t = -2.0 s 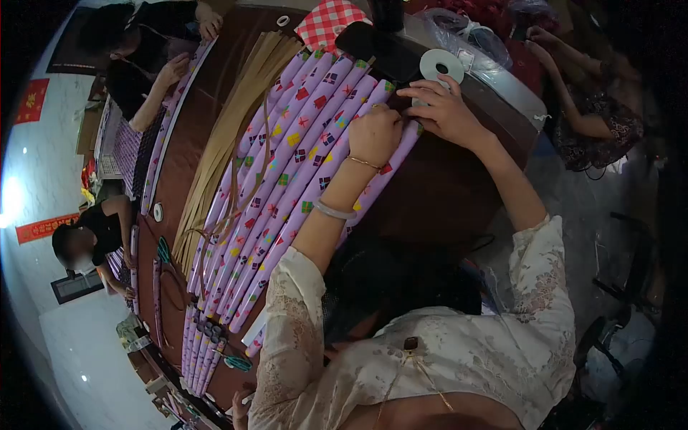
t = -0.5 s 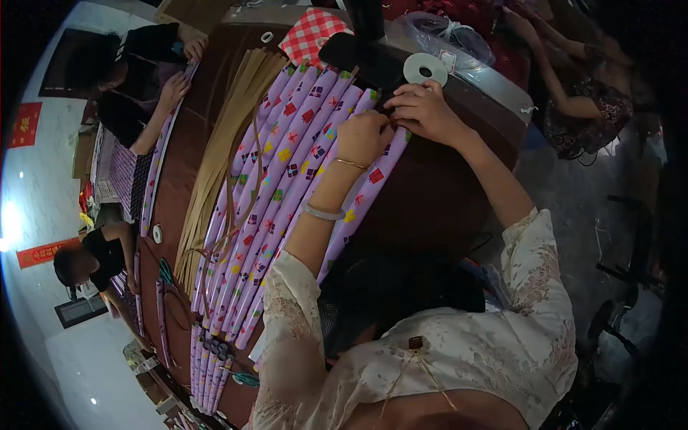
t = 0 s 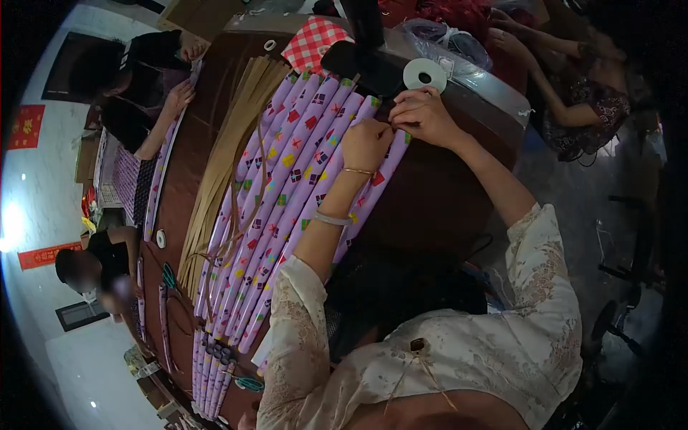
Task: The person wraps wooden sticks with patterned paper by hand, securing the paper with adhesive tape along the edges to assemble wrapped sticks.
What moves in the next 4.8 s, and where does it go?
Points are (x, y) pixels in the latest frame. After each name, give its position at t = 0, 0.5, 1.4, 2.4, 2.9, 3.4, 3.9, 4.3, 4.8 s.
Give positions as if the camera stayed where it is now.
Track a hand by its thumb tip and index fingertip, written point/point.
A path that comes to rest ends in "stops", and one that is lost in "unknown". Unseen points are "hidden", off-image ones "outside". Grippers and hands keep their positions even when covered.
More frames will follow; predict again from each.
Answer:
purple patterned wrapping paper roll: (349, 234) (345, 234) (342, 237) (314, 267) (315, 272) (317, 278) stops
white tape roll: hidden hidden (405, 112) (471, 115) (469, 128) stops
left hand: (390, 130)/(387, 130) (389, 131)/(387, 128) (387, 138)/(383, 126) (272, 344)/(261, 339) (271, 340)/(260, 335) (316, 333)/(303, 324) (475, 173)/(475, 151) (471, 164)/(466, 144) (472, 162)/(465, 145)
right hand: (400, 128)/(398, 125) (398, 127)/(398, 125) (399, 129)/(393, 125) (473, 126)/(463, 97) (472, 137)/(461, 102) (473, 140)/(466, 106) (470, 142)/(458, 115) stops

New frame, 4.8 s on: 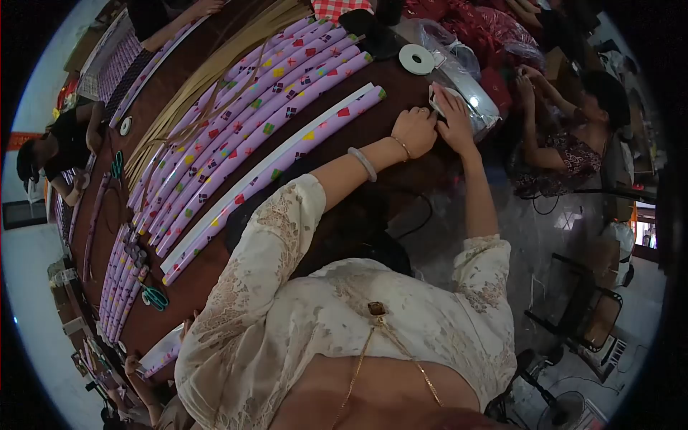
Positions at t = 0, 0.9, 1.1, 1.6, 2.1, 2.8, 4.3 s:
purple patterned wrapping paper roll: (261, 178) (261, 178) (261, 178) (261, 178) (261, 178) (261, 178) (236, 200)
white tape roll: (436, 101) (437, 98) (436, 98) (438, 98) (448, 101) (450, 105) (428, 110)
left hand: (432, 131)/(431, 117) (435, 117)/(431, 114) (438, 110)/(433, 114) (434, 109)/(430, 104) (435, 109)/(433, 103) (438, 111)/(433, 102) (209, 243)/(198, 232)
right hand: (439, 119)/(435, 86) (438, 118)/(436, 85) (439, 118)/(436, 84) (439, 116)/(440, 82) (451, 107)/(443, 85) (452, 99)/(456, 77) (334, 132)/(322, 117)

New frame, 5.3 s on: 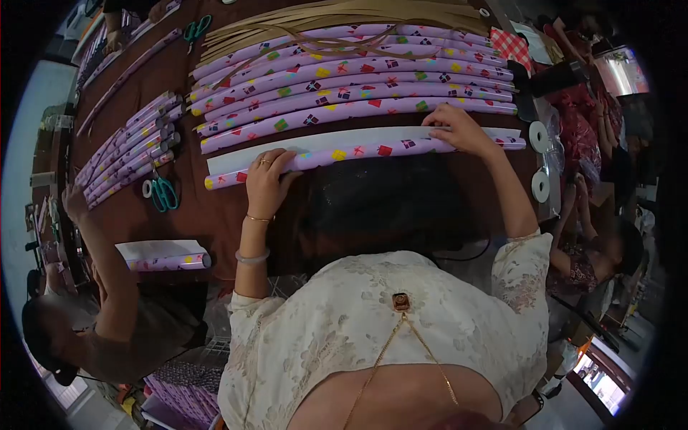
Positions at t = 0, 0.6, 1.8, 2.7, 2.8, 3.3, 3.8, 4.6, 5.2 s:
purple patterned wrapping paper roll: (365, 149) (366, 149) (365, 147) (346, 150) (345, 149) (357, 148) (359, 149) (378, 147) (349, 148)
right hand: (432, 134)/(428, 126) (444, 137)/(444, 132) (499, 125)/(500, 128) (316, 149)/(317, 143) (327, 148)/(326, 142) (398, 138)/(396, 135) (469, 138)/(469, 136) (486, 153)/(488, 138) (483, 155)/(482, 137)

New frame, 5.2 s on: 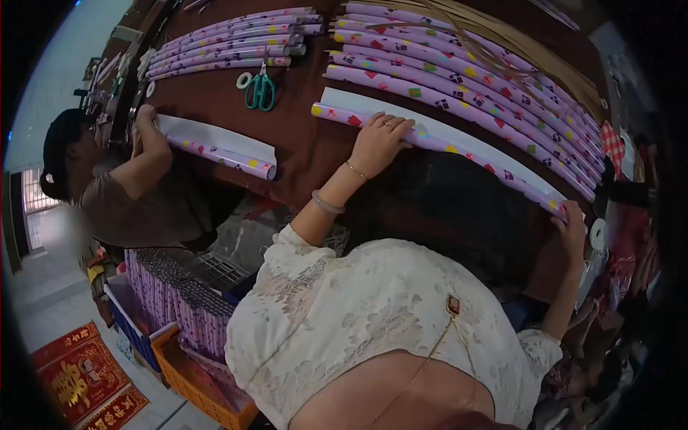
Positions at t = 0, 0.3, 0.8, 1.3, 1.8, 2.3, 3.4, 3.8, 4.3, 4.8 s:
purple patterned wrapping paper roll: (457, 148) (456, 145) (455, 145) (436, 136) (408, 130) (407, 131) (401, 130) (405, 137) stops
left hand: (408, 145)/(411, 123) (410, 144)/(414, 123) (356, 90)/(351, 79) (320, 83)/(317, 82) (322, 93)/(320, 86) (323, 95)/(321, 87) (322, 99)/(312, 90) stops
right hand: (556, 220)/(562, 205) (556, 219)/(563, 202) (552, 199)/(556, 186) (425, 111)/(421, 104) (326, 90)/(331, 87) (329, 91)/(334, 86) (328, 86)/(332, 81) (328, 88)/(332, 85) stops

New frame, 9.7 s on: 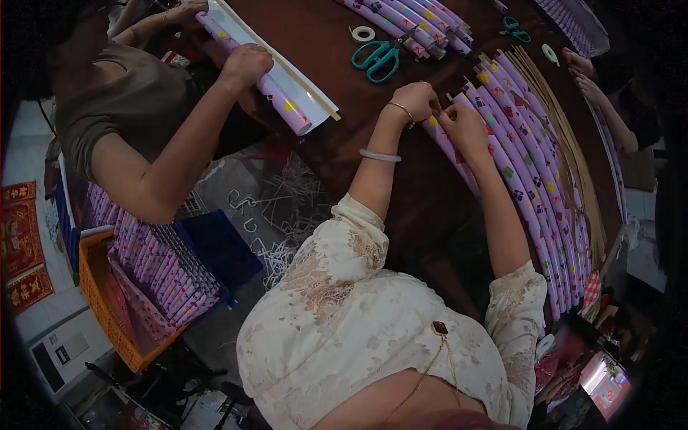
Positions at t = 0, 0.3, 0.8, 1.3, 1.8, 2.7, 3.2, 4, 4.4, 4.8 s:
purple patterned wrapping paper roll: (484, 202) (483, 202) (495, 212) (506, 233) (500, 230) (501, 241) (505, 246) (502, 247) (494, 240) (495, 235)
white tape backing strip: hidden hidden (522, 215) (517, 255) (505, 245) (549, 364) (551, 388) hidden hidden hidden
left hand: (429, 113)/(432, 111) (431, 113)/(433, 110) (432, 113)/(434, 108) (431, 96)/(431, 90) (485, 202)/(500, 192) (481, 206)/(488, 194) (478, 206)/(489, 194) (480, 207)/(491, 195) (477, 206)/(489, 195) (474, 203)/(486, 192)
right hand: (440, 115)/(447, 116) (442, 114)/(450, 116) (556, 254)/(553, 254) (533, 370)/(535, 359) (536, 291)/(539, 285) (557, 415)/(562, 407) (559, 409)/(561, 403) (553, 343)/(555, 341) (528, 318)/(540, 312) (525, 318)/(539, 312)

